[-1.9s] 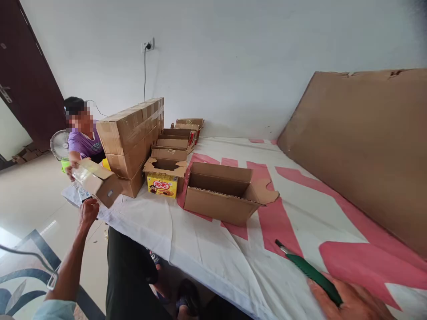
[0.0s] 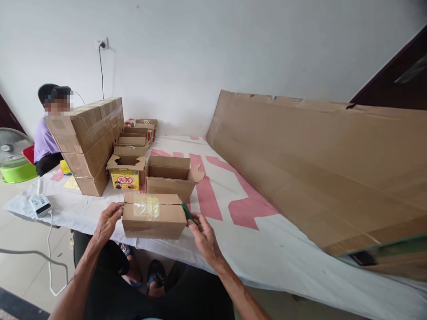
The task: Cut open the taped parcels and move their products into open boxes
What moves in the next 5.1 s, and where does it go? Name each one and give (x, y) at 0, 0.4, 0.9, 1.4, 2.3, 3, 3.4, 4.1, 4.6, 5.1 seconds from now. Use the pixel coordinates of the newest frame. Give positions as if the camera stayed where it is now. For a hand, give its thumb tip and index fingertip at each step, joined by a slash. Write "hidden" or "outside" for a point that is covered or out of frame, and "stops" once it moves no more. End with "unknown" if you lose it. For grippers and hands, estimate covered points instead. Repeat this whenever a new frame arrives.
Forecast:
green utility knife: (189, 214) (190, 212) (170, 206) (153, 205) (146, 203) (204, 193) (213, 222) (233, 233) stops
left hand: (124, 208)/(126, 207) (129, 208)/(127, 209) (129, 212)/(130, 207) (131, 216)/(133, 211) (131, 216)/(132, 210) (130, 212)/(131, 206) (134, 222)/(133, 196) (134, 228)/(132, 189) (131, 227)/(133, 189) (130, 230)/(133, 190)
right hand: (188, 218)/(185, 214) (190, 218)/(188, 214) (178, 207)/(173, 207) (160, 203)/(159, 208) (151, 200)/(159, 209) (206, 194)/(201, 196) (216, 229)/(212, 223) (173, 220)/(172, 186) (173, 239)/(173, 190) (173, 242)/(171, 196)

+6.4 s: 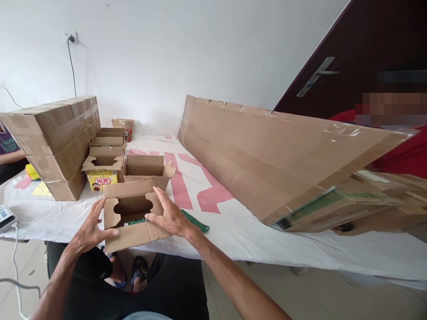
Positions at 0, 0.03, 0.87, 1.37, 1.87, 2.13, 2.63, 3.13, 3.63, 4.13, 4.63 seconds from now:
brown parcel with notched flaps: (135, 216) (134, 216) (135, 226) (133, 215) (132, 206) (128, 216) (133, 218) (133, 219) (135, 220) (135, 224) (136, 223)
green and white drink carton: (137, 221) (137, 221) (137, 221) (137, 221) (137, 221) (137, 221) (131, 224) (132, 215) (133, 202) (129, 202) (122, 182)
left hand: (118, 228)/(109, 196) (119, 226)/(109, 195) (95, 228)/(97, 216) unknown
right hand: (147, 216)/(152, 186) (146, 215)/(151, 187) (174, 217)/(171, 200) unknown

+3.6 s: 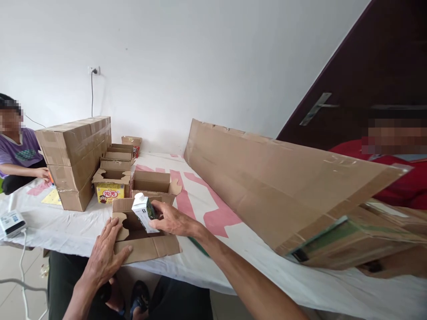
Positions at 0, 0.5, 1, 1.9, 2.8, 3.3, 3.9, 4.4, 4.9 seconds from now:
brown parcel with notched flaps: (143, 233) (146, 235) (148, 234) (148, 234) (148, 234) (148, 234) (148, 234) (150, 219) hidden
green and white drink carton: (145, 213) (143, 212) (137, 193) (138, 189) (138, 188) (137, 187) (140, 186) (122, 169) (114, 187)
left hand: (126, 244)/(124, 226) (131, 235)/(131, 211) (139, 215)/(136, 194) (141, 207)/(138, 193) (141, 203)/(137, 191) (141, 202)/(137, 191) (143, 202)/(138, 188) (126, 185)/(119, 174) (116, 198)/(110, 190)
right hand: (151, 224)/(148, 216) (142, 216)/(136, 211) (137, 206)/(133, 187) (138, 197)/(136, 184) (137, 196)/(135, 182) (137, 196)/(134, 182) (140, 197)/(139, 181) (153, 203)/(153, 185) unknown

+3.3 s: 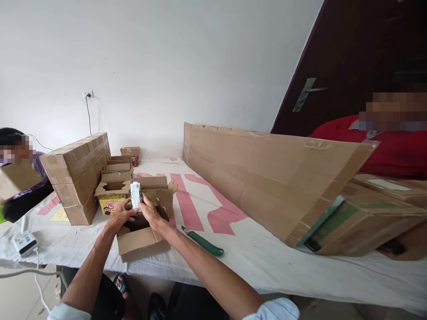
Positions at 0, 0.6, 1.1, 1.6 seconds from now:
brown parcel with notched flaps: (143, 234) (143, 234) (146, 223) hidden
green and white drink carton: (135, 196) (137, 195) (115, 182) (114, 200)
left hand: (141, 210)/(138, 200) (142, 209)/(138, 197) (122, 195)/(117, 185) (118, 208)/(112, 202)
right hand: (137, 205)/(134, 191) (140, 205)/(137, 190) (152, 209)/(150, 192) unknown

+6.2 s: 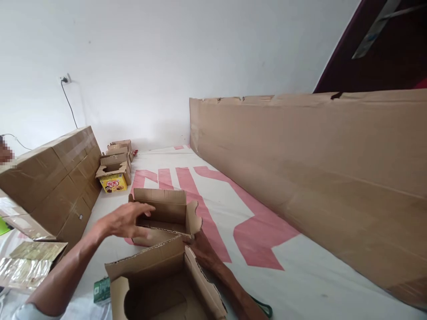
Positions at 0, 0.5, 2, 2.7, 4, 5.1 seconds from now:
brown parcel with notched flaps: (163, 286) (163, 286) (170, 305) (171, 314) (119, 225) (107, 204)
green and white drink carton: (102, 290) (102, 290) (118, 212) (118, 206) hidden hidden
open brown cardboard box: (162, 219) (122, 188) (114, 182) stops
left hand: (150, 235)/(156, 211) (111, 196)/(114, 198) (110, 219)/(115, 212) (119, 208)/(118, 204) (115, 246)/(120, 244) (96, 222)/(101, 208)
right hand: (175, 238)/(175, 218) (178, 239)/(181, 212) (183, 253)/(170, 259) (183, 252)/(175, 264) (179, 235)/(170, 236) (174, 249)/(171, 241)

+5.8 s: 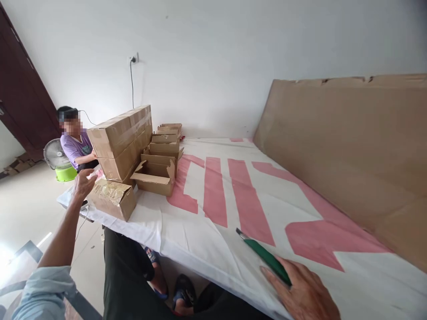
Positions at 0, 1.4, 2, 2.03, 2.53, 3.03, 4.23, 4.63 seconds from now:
green utility knife: hidden (211, 221) (209, 225) (210, 226) (165, 217) (148, 213) (245, 208) (249, 232)
heavily taped brown parcel: (113, 198) (168, 216) (172, 220) (173, 221) (175, 223) (174, 223) (175, 217) (175, 217)
left hand: (98, 175)/(96, 172) (142, 202)/(145, 204) (150, 220)/(154, 207) (149, 220)/(154, 208) (151, 225)/(154, 210) (151, 225)/(155, 210) (149, 216)/(154, 202) (152, 216)/(156, 204)

